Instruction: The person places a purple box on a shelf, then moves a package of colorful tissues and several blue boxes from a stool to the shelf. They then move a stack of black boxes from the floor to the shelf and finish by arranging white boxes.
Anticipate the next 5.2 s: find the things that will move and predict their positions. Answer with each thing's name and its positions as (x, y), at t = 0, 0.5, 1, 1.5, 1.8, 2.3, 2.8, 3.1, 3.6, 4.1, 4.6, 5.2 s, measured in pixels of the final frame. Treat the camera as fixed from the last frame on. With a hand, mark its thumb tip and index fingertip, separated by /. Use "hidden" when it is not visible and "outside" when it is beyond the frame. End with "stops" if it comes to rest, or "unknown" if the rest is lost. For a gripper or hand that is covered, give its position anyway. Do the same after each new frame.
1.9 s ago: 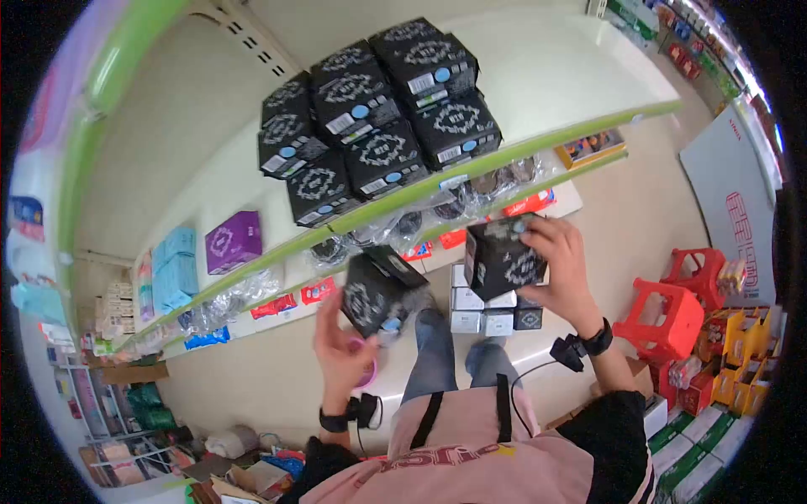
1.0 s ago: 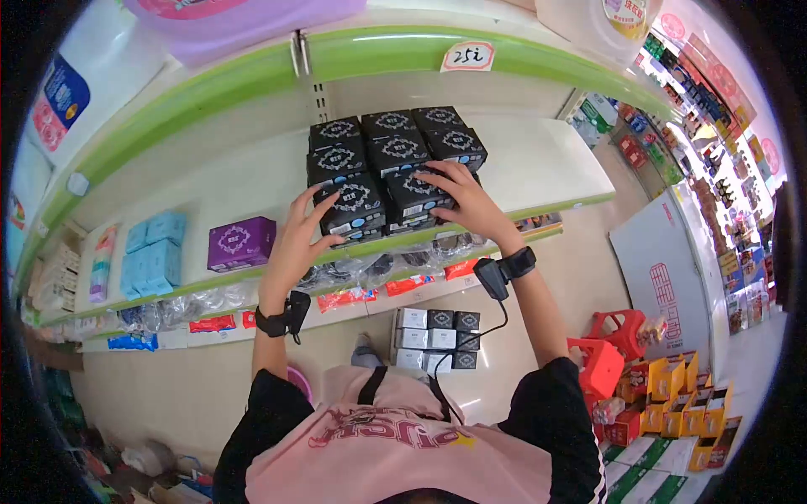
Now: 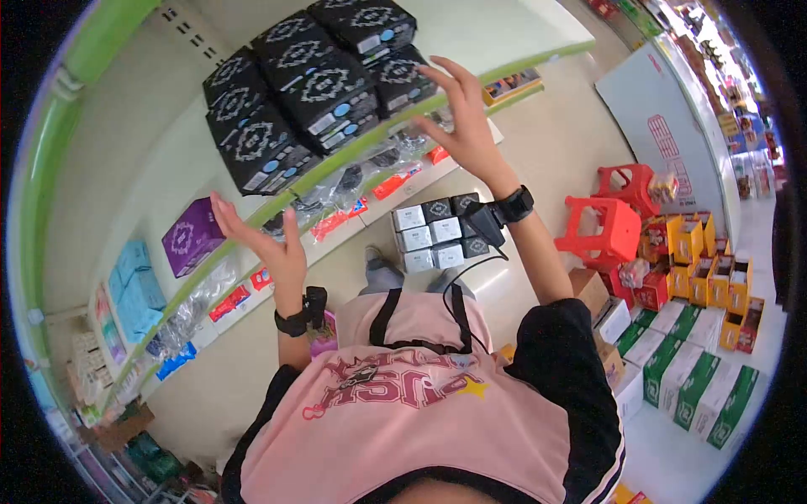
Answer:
black patterned box: (475, 246) (475, 246) (475, 246) (475, 246) (473, 245) (489, 249) (470, 238) (451, 249) (471, 256) (470, 238) (409, 228) (205, 177)
black patterned box: (469, 227) (469, 227) (469, 227) (469, 227) (469, 227) (469, 227) (469, 227) (469, 224) (475, 227) (527, 237) (516, 142) (407, 58)
left hand: (294, 204)/(224, 193) (461, 244)/(437, 216) (473, 267)/(470, 251) (469, 259)/(470, 248) (454, 225)/(453, 214) (489, 259)/(493, 233) (472, 250)/(460, 230) (455, 261)/(440, 243) (472, 268)/(459, 249) (474, 256)/(453, 235) (424, 262)/(383, 226) (230, 211)/(154, 173)
right hand: (420, 120)/(425, 72) (540, 243)/(547, 222) (499, 262)/(497, 240) (484, 251)/(477, 233) (481, 246)/(475, 233) (493, 261)/(494, 236) (492, 232)/(494, 213) (477, 228)/(471, 214) (481, 232)/(477, 217) (529, 251)/(537, 229) (532, 170)/(548, 135) (435, 76)/(402, 38)

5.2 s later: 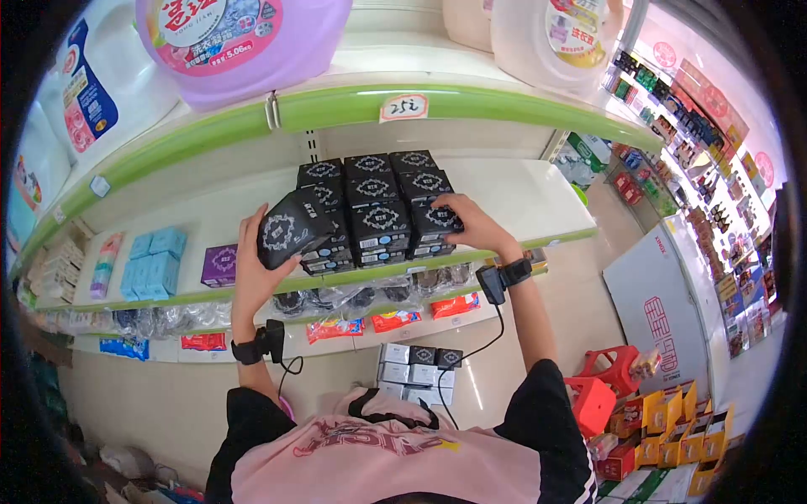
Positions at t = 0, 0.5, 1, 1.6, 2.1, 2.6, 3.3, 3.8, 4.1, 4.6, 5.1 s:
black patterned box: (294, 228) (290, 164) (314, 157) (319, 159) (308, 159) stops
black patterned box: (449, 358) (449, 358) (449, 358) (449, 358) (449, 358) (449, 358) (446, 357) (459, 365) (452, 379) (417, 388) (417, 394)
left hand: (295, 258)/(267, 203) (291, 177)/(269, 154) (311, 166)/(301, 136) (313, 172)/(294, 134) (301, 273)/(311, 235) (421, 376)/(419, 368) (428, 362)/(431, 349) (451, 374)/(461, 351) (443, 386)/(449, 364) (414, 396)/(412, 374) unknown
right hand: (449, 237)/(437, 205) (439, 235)/(464, 198) (436, 234)/(461, 203) (437, 238)/(468, 207) (477, 272)/(498, 249) (490, 386)/(491, 381) (459, 363)/(458, 344) (469, 375)/(471, 352) (465, 381)/(463, 358) (432, 362)/(428, 341) (430, 362)/(423, 342)

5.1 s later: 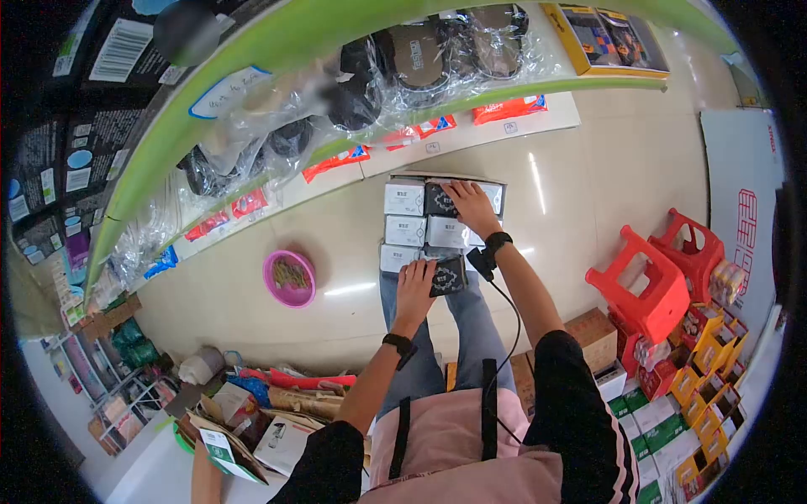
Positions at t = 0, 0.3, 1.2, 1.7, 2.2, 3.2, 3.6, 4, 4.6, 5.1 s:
black patterned box: (436, 272) (437, 277) (326, 382) hidden hidden hidden hidden hidden hidden hidden
black patterned box: (444, 199) (442, 198) (650, 368) hidden hidden hidden hidden hidden hidden hidden
right hand: (459, 216)/(445, 183) (459, 207)/(446, 183) (608, 421)/(707, 400) unknown

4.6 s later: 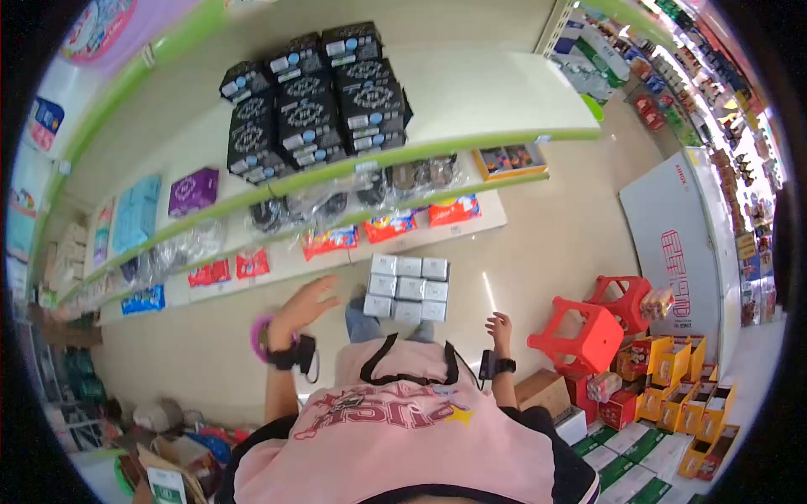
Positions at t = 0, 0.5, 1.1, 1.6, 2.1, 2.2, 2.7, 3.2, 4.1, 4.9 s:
white box with wreath pattern: (407, 311) (407, 311) (407, 311) (404, 314) (386, 322) (384, 327) (392, 330) (373, 323) (372, 293) (585, 324)
white box with wreath pattern: (410, 289) (410, 289) (410, 289) (410, 289) (410, 289) (410, 289) (410, 289) (410, 289) (448, 282) (618, 336)
left hand: (341, 299)/(338, 280) (394, 326)/(389, 318) (382, 332)/(375, 327) (402, 332)/(394, 328) (379, 343)/(379, 308) (373, 350)/(380, 313) (387, 333)/(382, 316) (371, 337)/(360, 317) (370, 310)/(358, 277) (571, 344)/(572, 304)
right hand: (493, 315)/(492, 310) (443, 329)/(441, 324) (412, 324)/(412, 301) (406, 330)/(417, 310) (397, 328)/(403, 315) (395, 323)/(402, 307) (392, 325)/(398, 329) (405, 306)/(415, 283) (448, 298)/(467, 269) (605, 350)/(645, 327)

